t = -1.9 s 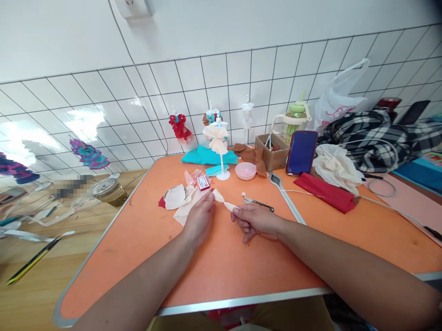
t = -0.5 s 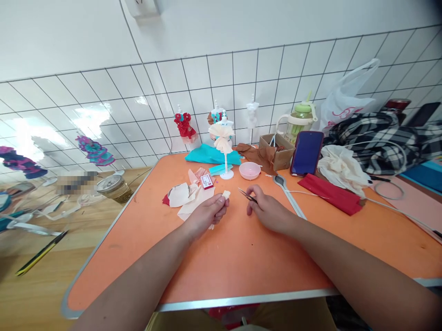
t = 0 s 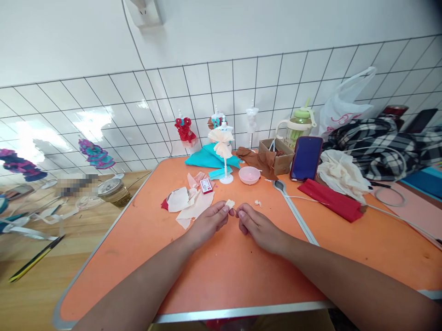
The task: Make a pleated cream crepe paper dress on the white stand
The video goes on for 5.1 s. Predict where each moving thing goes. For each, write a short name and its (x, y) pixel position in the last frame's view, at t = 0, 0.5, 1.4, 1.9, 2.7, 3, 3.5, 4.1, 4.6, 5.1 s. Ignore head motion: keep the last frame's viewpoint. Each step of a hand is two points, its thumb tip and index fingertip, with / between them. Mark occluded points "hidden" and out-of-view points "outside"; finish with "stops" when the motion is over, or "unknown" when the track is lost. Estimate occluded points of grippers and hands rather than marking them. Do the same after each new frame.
pleated cream crepe paper bow: (229, 205) (231, 205) (234, 202) (234, 203) (235, 209) (234, 206) (232, 209) (235, 215) (232, 209) (232, 212)
left hand: (228, 205)/(233, 217) (232, 206)/(234, 215) (237, 202)/(238, 212) (236, 203)/(237, 215) (236, 211)/(234, 223) (234, 209)/(233, 220) (233, 211)/(233, 223) (237, 217)/(237, 229) (233, 211)/(236, 221) (232, 213)/(235, 224)
right hand: (241, 212)/(240, 222) (241, 211)/(241, 219) (242, 205)/(242, 211) (242, 206)/(242, 214) (239, 210)/(239, 220) (240, 211)/(239, 220) (241, 213)/(241, 221) (240, 214)/(241, 225) (240, 212)/(243, 221) (241, 211)/(244, 222)

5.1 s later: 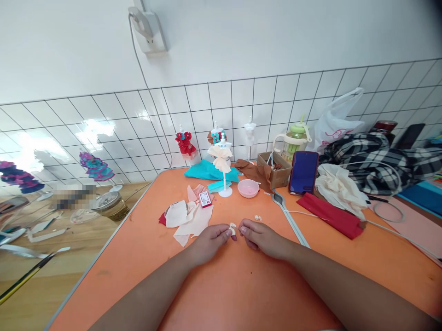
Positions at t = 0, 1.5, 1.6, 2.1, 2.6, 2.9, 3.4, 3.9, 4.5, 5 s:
pleated cream crepe paper bow: (232, 228) (220, 230) (220, 225) (216, 218) (216, 223) (217, 225) (221, 219) stops
black thread snips: hidden (261, 207) (263, 205) (269, 211) stops
small folded cream paper bow: hidden hidden hidden hidden hidden hidden hidden hidden (233, 226) (242, 208)
left hand: (232, 230)/(235, 241) (218, 214)/(231, 215) (217, 215)/(227, 211) (220, 220)/(220, 208) (222, 221)/(224, 216) (223, 225)/(224, 219) (217, 215)/(211, 209) (225, 225)/(224, 226) (223, 220)/(226, 220) (224, 220)/(227, 220)
right hand: (241, 228)/(244, 239) (258, 209)/(261, 210) (262, 209)/(264, 208) (243, 237)/(241, 235) (274, 158)/(270, 160) (275, 154)/(273, 154) (228, 217)/(227, 217) (233, 214)/(230, 216) (238, 212)/(237, 217) (234, 222)/(231, 230)

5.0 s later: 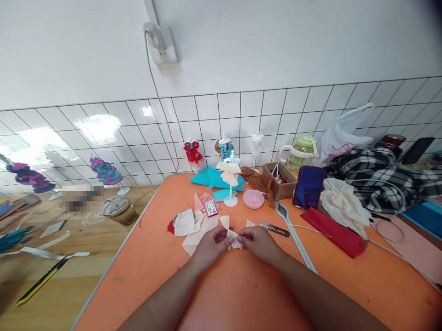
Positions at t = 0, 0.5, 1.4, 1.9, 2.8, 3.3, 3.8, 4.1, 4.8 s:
pleated cream crepe paper bow: (230, 234) (235, 245) (234, 239) (232, 231) (234, 238) (233, 240) (235, 233) (236, 232) (245, 198)
white dress stand with cream dress: (231, 185) (231, 185) (231, 185) (231, 185) (231, 185) (231, 185) (231, 185) (231, 185) (228, 174)
left hand: (232, 235)/(235, 234) (234, 237)/(236, 240) (232, 233)/(230, 236) (228, 230)/(230, 231) (232, 237)/(231, 240) (233, 238)/(231, 240) (229, 231)/(231, 232) (229, 232)/(229, 235) (232, 179)/(230, 169)
right hand: (241, 237)/(238, 244) (243, 236)/(238, 234) (235, 232)/(239, 233) (233, 229)/(233, 228) (236, 236)/(233, 231) (235, 236)/(233, 233) (237, 231)/(236, 229) (237, 230)/(236, 227) (248, 200)/(244, 197)

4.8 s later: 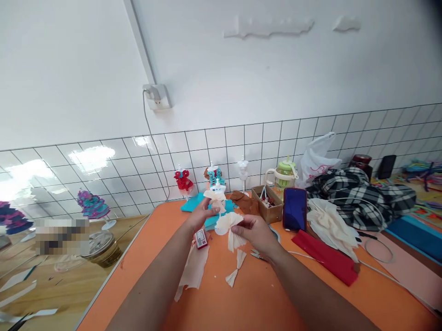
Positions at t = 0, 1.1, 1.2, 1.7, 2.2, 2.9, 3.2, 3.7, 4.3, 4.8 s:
pleated cream crepe paper bow: (230, 228) (234, 215) (234, 215) (234, 215) (234, 216) (240, 224) (241, 226) (236, 221) (224, 212) (224, 212)
white dress stand with cream dress: (218, 202) (230, 246) (230, 247) (230, 246) (230, 247) (229, 251) (229, 259) (229, 252) (226, 241) (225, 243)
left hand: (219, 207)/(219, 196) (235, 221)/(240, 210) (237, 224)/(240, 209) (239, 226)/(241, 212) (234, 219)/(240, 213) (242, 228)/(249, 220) (250, 241)/(250, 218) (241, 244)/(245, 220) (223, 214)/(233, 212) (223, 223)/(230, 210)
right hand: (233, 230)/(230, 226) (238, 215)/(236, 213) (238, 216)/(237, 214) (237, 217)/(240, 215) (239, 217)/(245, 210) (241, 221)/(246, 215) (243, 214)/(251, 219) (236, 224)/(246, 200) (244, 212)/(244, 209) (236, 219)/(239, 222)

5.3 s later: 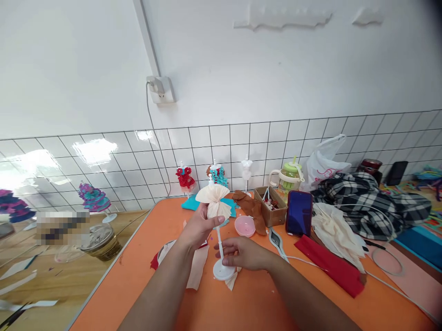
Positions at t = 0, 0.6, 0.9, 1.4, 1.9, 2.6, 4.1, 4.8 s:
pleated cream crepe paper bow: (215, 201) (222, 208) stops
white dress stand with cream dress: (218, 230) (226, 219) stops
small folded cream paper bow: (232, 279) (232, 279) (232, 279) (235, 275) (231, 260) (232, 261) hidden hidden
flat cream crepe paper sheet: (197, 268) (197, 268) (189, 274) (189, 273) (192, 257) (233, 288) (229, 279) (230, 278)
left hand: (222, 216)/(219, 194) (202, 236)/(202, 225) (189, 263)/(194, 260) (187, 266)/(182, 262) (194, 267)/(192, 270) (231, 310)/(235, 301) (225, 289)/(225, 275) (224, 289)/(226, 285)
right hand: (225, 261)/(217, 251) (228, 235)/(224, 236) (226, 233)/(224, 234) (241, 256)/(230, 252) (242, 259)/(239, 263) (243, 264)/(239, 264) (235, 284)/(235, 283) (240, 282)/(238, 283)

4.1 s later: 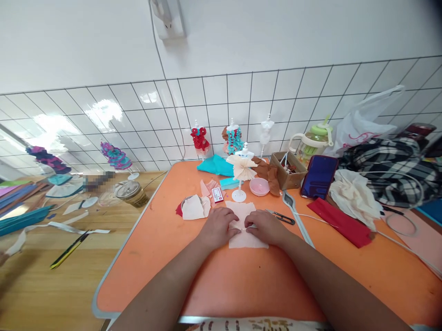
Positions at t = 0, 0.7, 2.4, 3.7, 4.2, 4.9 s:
left hand: (239, 232)/(239, 223) (238, 232)/(239, 230) (242, 239)/(241, 237) (228, 207)/(232, 209) (238, 214)/(239, 207) (233, 214)/(237, 207)

